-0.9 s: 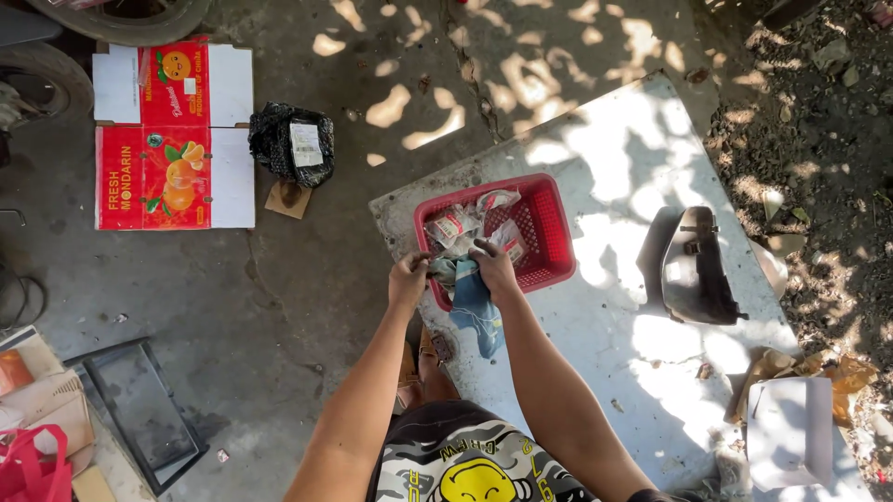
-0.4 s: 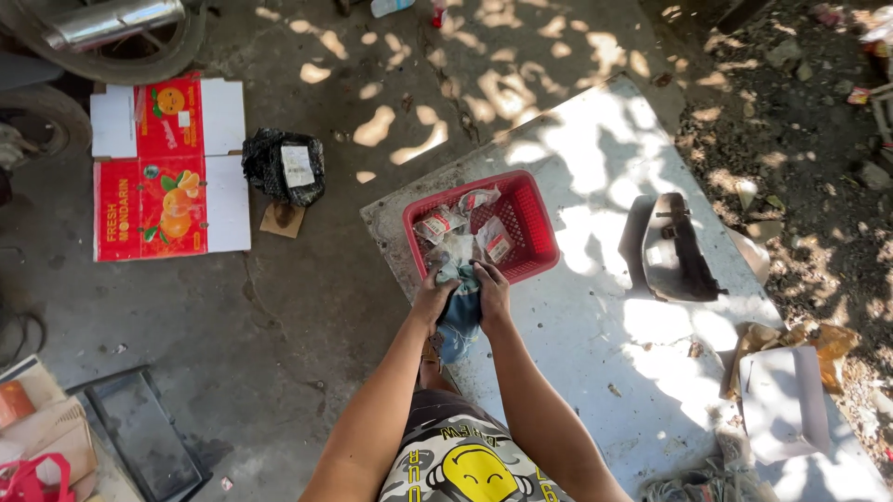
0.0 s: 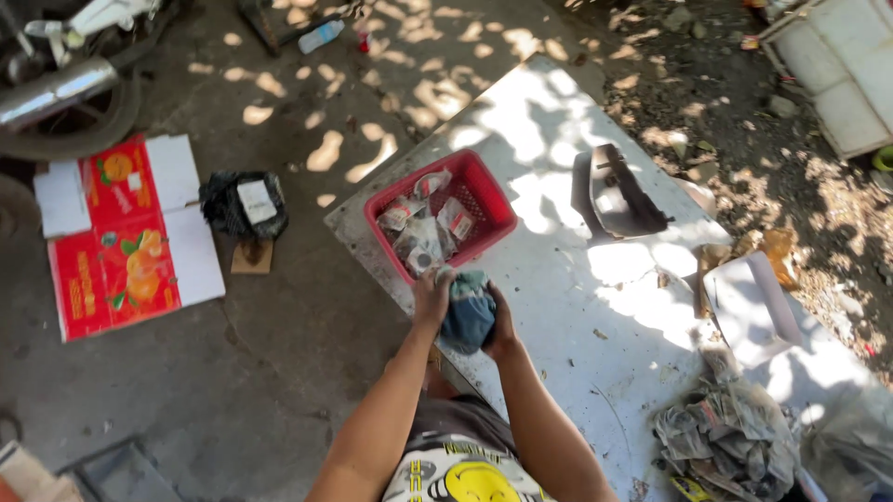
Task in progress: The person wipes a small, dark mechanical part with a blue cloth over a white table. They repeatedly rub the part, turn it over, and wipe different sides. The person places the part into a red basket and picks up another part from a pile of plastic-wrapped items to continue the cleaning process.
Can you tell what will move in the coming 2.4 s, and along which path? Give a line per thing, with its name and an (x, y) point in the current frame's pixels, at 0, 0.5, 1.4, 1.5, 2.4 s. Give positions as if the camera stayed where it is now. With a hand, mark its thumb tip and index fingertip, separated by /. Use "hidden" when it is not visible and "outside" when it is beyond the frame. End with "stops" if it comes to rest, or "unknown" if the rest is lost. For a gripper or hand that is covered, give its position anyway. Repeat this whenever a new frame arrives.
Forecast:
blue cloth: (467, 312) (547, 390) outside outside (656, 463)
left hand: (458, 266)/(449, 266) (541, 351)/(538, 348) outside outside (661, 439)/(645, 417)
right hand: (486, 277)/(469, 282) (591, 379)/(589, 362) outside outside (674, 461)/(686, 440)

